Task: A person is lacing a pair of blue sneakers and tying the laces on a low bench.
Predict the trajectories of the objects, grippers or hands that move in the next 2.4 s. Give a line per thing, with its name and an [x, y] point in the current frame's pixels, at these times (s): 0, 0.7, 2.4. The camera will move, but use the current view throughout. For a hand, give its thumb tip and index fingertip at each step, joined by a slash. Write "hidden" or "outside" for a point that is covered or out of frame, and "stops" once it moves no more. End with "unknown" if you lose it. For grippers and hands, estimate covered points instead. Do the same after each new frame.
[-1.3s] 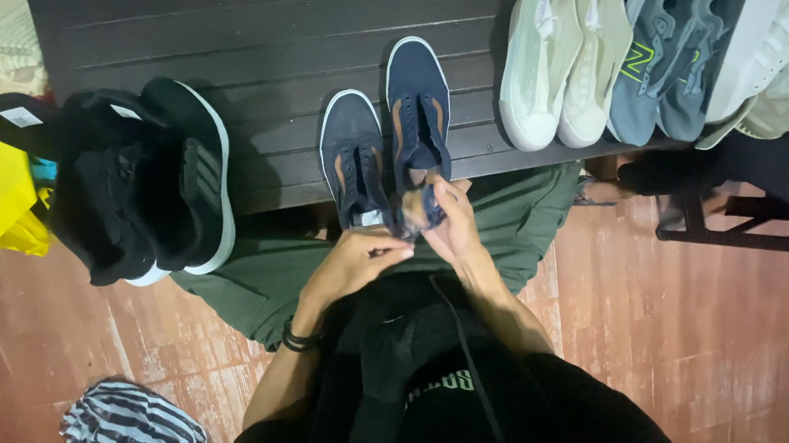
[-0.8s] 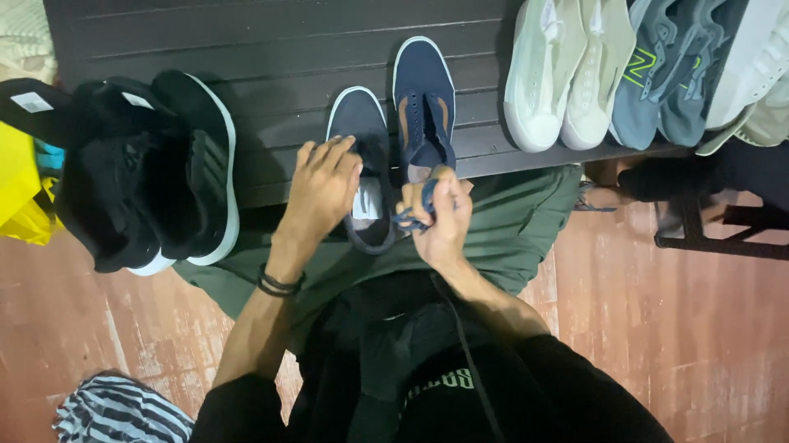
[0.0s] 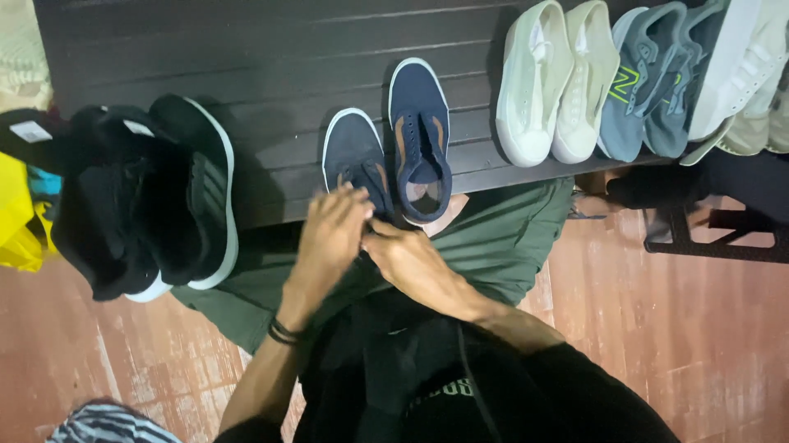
navy blue sneaker with white sole: [356, 175] [360, 156] hidden
bundled blue shoelaces: [390, 211] [366, 197] hidden
left hand: [364, 219]/[370, 211] [351, 187]/[342, 161] [291, 151]/[289, 155]
right hand: [373, 246]/[366, 241] [397, 226]/[396, 209] unknown

